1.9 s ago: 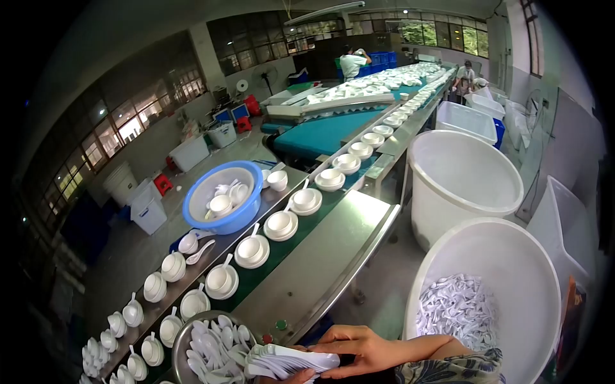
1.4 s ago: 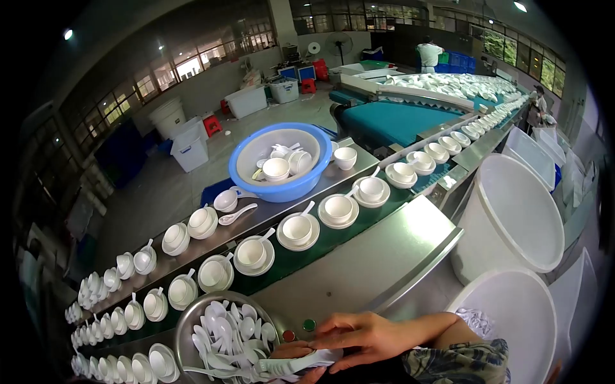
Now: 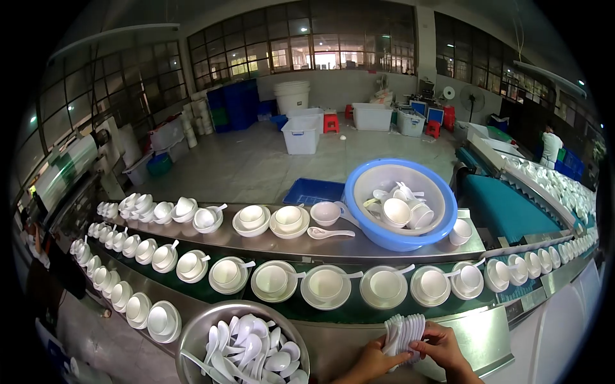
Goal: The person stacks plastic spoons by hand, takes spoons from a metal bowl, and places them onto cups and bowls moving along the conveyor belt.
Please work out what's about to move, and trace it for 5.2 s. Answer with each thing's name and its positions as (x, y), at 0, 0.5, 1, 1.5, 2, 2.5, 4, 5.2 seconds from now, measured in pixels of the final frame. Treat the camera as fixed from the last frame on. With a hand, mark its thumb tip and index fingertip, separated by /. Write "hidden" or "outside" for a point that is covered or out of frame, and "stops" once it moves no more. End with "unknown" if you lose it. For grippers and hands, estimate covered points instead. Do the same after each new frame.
bunch of nested white spoons: (404, 336) (400, 336) (402, 338) (401, 342) (394, 332) (377, 358) (357, 365) (398, 351)
left hand: (413, 353)/(404, 340) (406, 350)/(402, 340) (405, 348)/(401, 333) (400, 358)/(395, 339) (399, 353)/(393, 328) (385, 362)/(384, 345) (360, 369)/(365, 354) (402, 362)/(396, 345)
right hand: (414, 345)/(412, 338) (413, 342)/(411, 337) (413, 347)/(414, 336) (408, 349)/(408, 340) (404, 343)/(405, 331) (396, 363)/(393, 346) (391, 380)/(376, 365) (421, 362)/(422, 342)

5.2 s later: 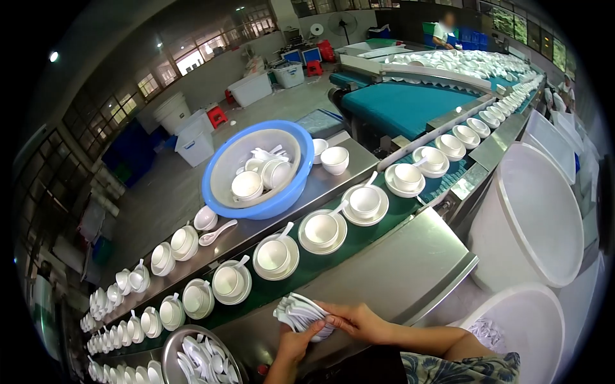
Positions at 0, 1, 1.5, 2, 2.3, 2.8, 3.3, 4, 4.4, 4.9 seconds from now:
bunch of nested white spoons: (304, 316) (306, 317) (317, 326) (323, 321) (322, 319) (319, 320) (322, 321) (317, 328) (319, 334) (317, 334)
left hand: (321, 323)/(310, 308) (322, 321)/(316, 313) (334, 337)/(321, 322) (336, 334)/(320, 311) (335, 334)/(318, 310) (326, 336)/(314, 316) (318, 336)/(313, 321) (313, 342)/(312, 325) (312, 348)/(317, 334) (317, 342)/(318, 324)
right hand: (329, 321)/(318, 301) (336, 328)/(321, 307) (330, 337)/(315, 313) (330, 342)/(323, 319) (330, 343)/(322, 318) (330, 341)/(324, 318) (327, 341)/(322, 322) (329, 342)/(316, 322) (333, 341)/(313, 323) (324, 340)/(313, 323)

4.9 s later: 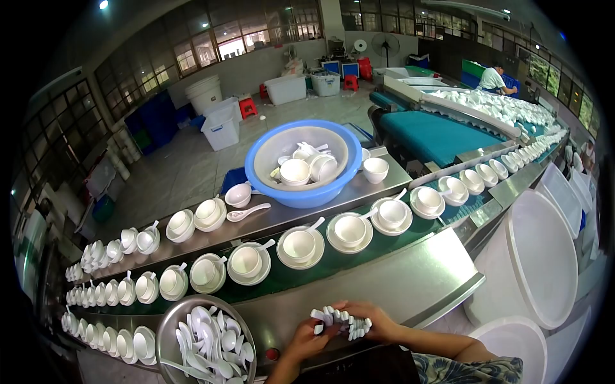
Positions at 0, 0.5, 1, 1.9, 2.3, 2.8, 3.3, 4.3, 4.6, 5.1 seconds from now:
bunch of nested white spoons: (341, 322) (335, 315) (338, 311) (346, 300) (339, 300) (333, 303) (338, 306) (338, 308) (326, 308) (333, 333)
left hand: (341, 329)/(346, 311) (337, 322)/(336, 314) (337, 321)/(329, 313) (333, 315)/(326, 309) (328, 308)/(324, 306) (316, 307)/(318, 312) (338, 319)/(324, 305) (348, 324)/(332, 303) (336, 323)/(329, 304) (333, 338)/(338, 322)
right hand: (344, 331)/(337, 311) (348, 328)/(336, 307) (345, 327)/(340, 304) (338, 327)/(336, 312) (335, 326)/(337, 315) (333, 329)/(329, 313) (335, 333)/(333, 322) (343, 335)/(342, 311) (327, 332)/(344, 310) (358, 340)/(351, 331)

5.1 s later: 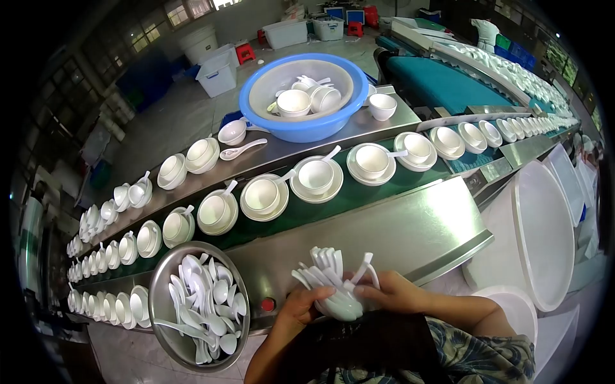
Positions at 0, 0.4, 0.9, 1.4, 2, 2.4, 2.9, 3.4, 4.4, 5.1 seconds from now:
bunch of nested white spoons: (331, 283) (274, 289) (188, 286) (191, 285) (194, 288) (191, 291) (181, 291) (165, 295) (183, 291) (176, 295)
white plastic spoon: (368, 269) (333, 276) (257, 230) (266, 154) (275, 149) (249, 156) (203, 198) stops
white plastic spoon: hidden hidden hidden hidden hidden hidden hidden (179, 265) (248, 180) (256, 182)
left hand: (331, 289)/(336, 270) (285, 296)/(273, 268) (194, 295)/(191, 277) (193, 308)/(182, 284) (180, 305)/(174, 292) (176, 312)/(167, 295) (172, 314)/(161, 305) (151, 309)/(145, 283) (170, 311)/(165, 298) (172, 300)/(169, 275)
right hand: (358, 293)/(350, 282) (320, 306)/(305, 292) (249, 227)/(240, 226) (270, 156)/(269, 154) (275, 118)/(272, 125) (248, 145)/(253, 145) (214, 214)/(208, 203) (191, 283)/(192, 278) (260, 172)/(256, 171) (193, 288)/(175, 274)

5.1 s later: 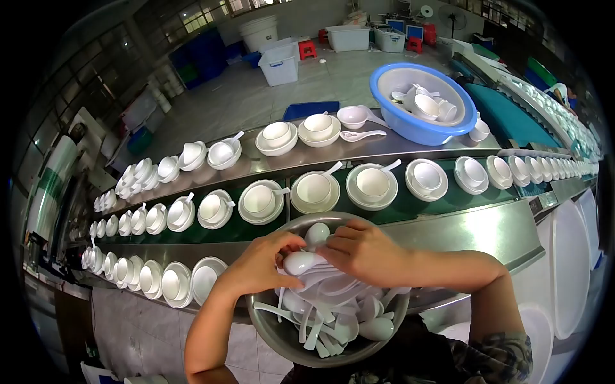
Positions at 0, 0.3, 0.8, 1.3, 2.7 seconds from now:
bunch of nested white spoons: (312, 274) (327, 264) (331, 267) (328, 267) hidden
white plastic spoon: (304, 261) (385, 163) (424, 160) (425, 168) (425, 168)
white plastic spoon: hidden hidden hidden (476, 153) (464, 165)
left hand: (303, 280)/(305, 248) (305, 277)/(308, 256) (310, 278)/(310, 263) (310, 281)/(310, 265) (325, 239)/(328, 206)
right hand: (346, 265)/(325, 247) (427, 177)/(420, 161) (448, 159)/(441, 155) (480, 158)/(476, 158) (514, 156)/(515, 149)

